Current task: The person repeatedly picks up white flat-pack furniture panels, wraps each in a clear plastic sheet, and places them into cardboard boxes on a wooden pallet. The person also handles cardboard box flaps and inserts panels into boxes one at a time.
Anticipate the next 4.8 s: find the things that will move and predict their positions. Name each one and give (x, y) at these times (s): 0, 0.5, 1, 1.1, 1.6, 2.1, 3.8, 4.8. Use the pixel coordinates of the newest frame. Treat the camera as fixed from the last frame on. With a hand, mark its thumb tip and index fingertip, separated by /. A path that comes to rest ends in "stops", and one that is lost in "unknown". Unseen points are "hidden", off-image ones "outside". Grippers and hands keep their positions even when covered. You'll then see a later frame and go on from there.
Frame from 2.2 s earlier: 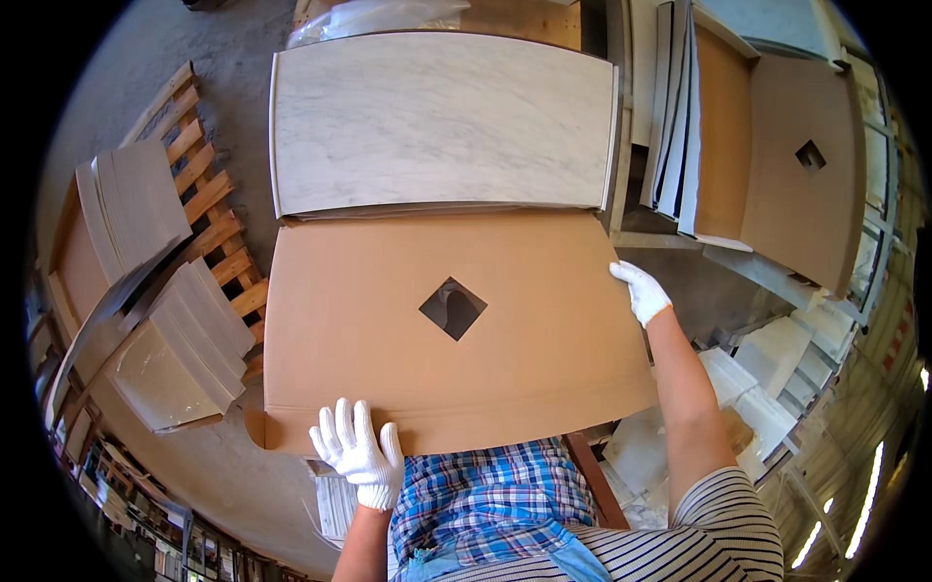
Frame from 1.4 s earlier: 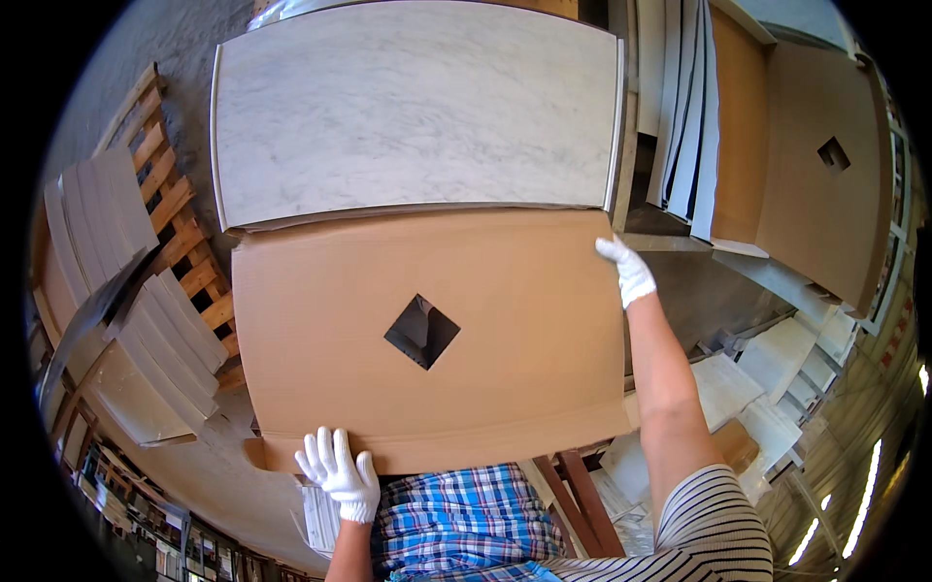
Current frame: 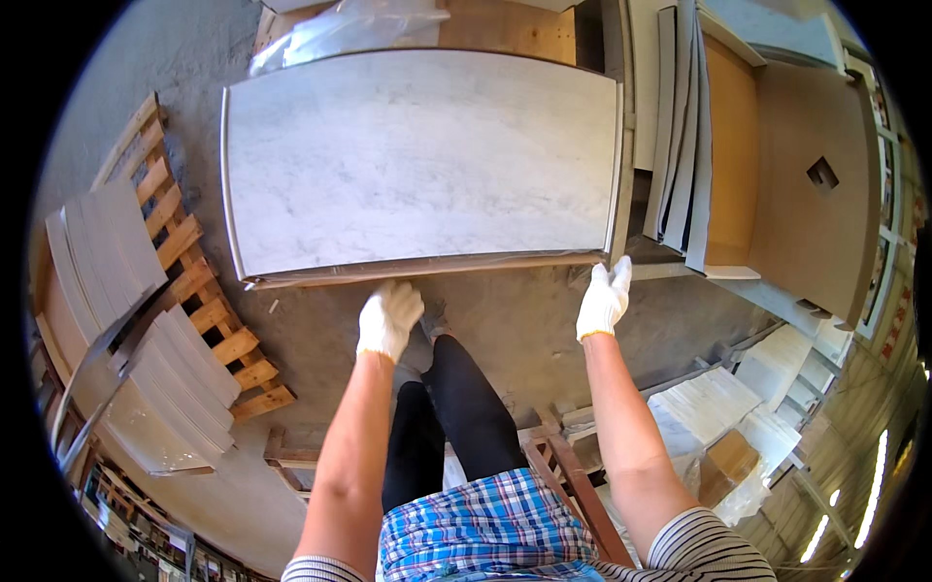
white marble-patterned panel: (425, 160) (412, 159) (389, 173) (414, 167) (434, 143) (410, 151) (431, 213) (263, 487)
cardboard box with diamond cutout: (434, 268) (448, 147) stops
left hand: (381, 283)/(396, 278) (378, 247)/(391, 255) (397, 234)/(405, 231) (409, 229)/(419, 222) (397, 207)/(417, 214) (384, 227)/(409, 244) (194, 273)/(174, 230) (219, 541)/(224, 532)
right hand: (600, 264)/(625, 256) (500, 99)/(501, 73) (464, 64)/(464, 50) (475, 62)/(476, 49) (481, 52)/(486, 48) (482, 89)/(487, 60) (672, 240)/(671, 214) (322, 439)/(352, 412)

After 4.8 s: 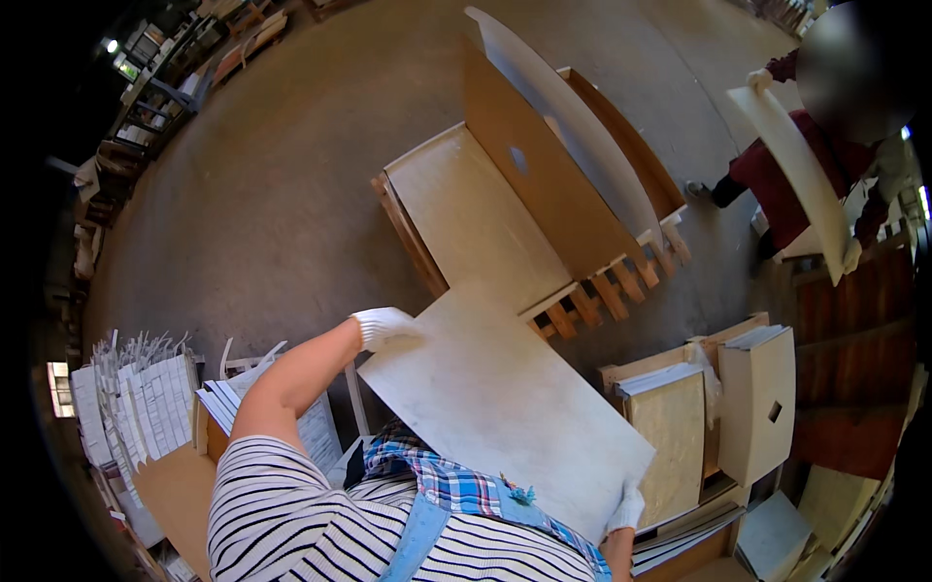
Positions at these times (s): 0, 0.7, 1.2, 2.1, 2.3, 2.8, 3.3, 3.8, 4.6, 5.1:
white marble-patterned panel: (502, 404) (477, 298) (474, 228) (476, 236) (477, 232) (481, 234) (481, 232) (481, 232) (481, 232) hidden
cardboard box with diamond cutout: (502, 204) (502, 204) (502, 204) (502, 204) (502, 204) (502, 204) (502, 204) (502, 204) (510, 206) (480, 227)
left hand: (420, 335)/(421, 336) (361, 229)/(374, 225) (393, 159)/(401, 158) (425, 232)/(427, 240) (427, 229)/(427, 240) (433, 233)/(430, 249) (438, 233)/(432, 245) (443, 267)/(442, 281) (446, 290)/(453, 302) (414, 226)/(415, 235)
right hand: (628, 477)/(619, 478) (590, 379)/(579, 388) (569, 303)/(560, 315) (549, 307)/(544, 329) (554, 304)/(551, 318) (523, 289)/(524, 293) (521, 257)/(522, 259) (564, 159)/(578, 133) (547, 237)/(562, 237) (468, 319)/(472, 317)

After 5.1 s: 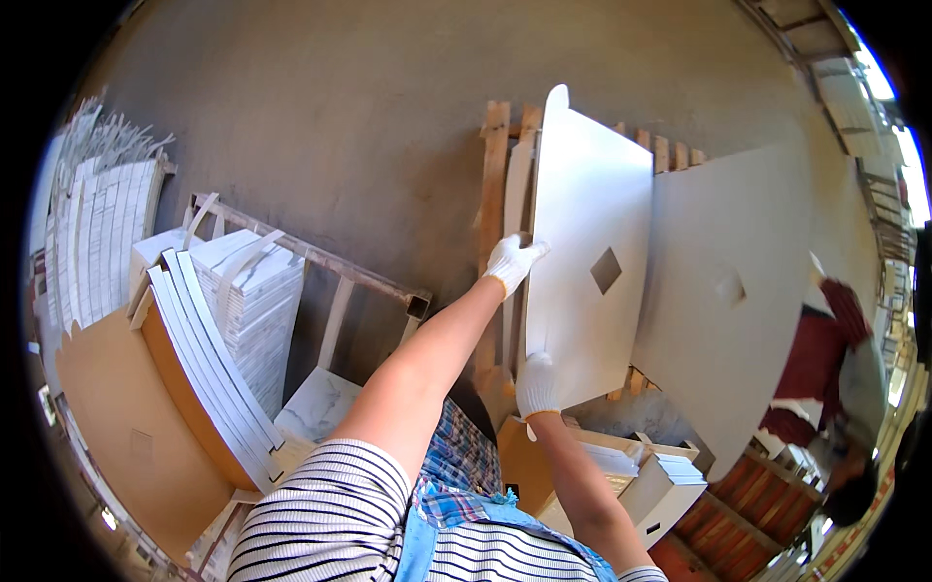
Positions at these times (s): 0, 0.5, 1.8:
left hand: (547, 246)/(531, 241) (528, 226)/(516, 232) (514, 150)/(508, 161)
right hand: (527, 364)/(531, 363) (543, 314)/(564, 305) (602, 208)/(628, 194)

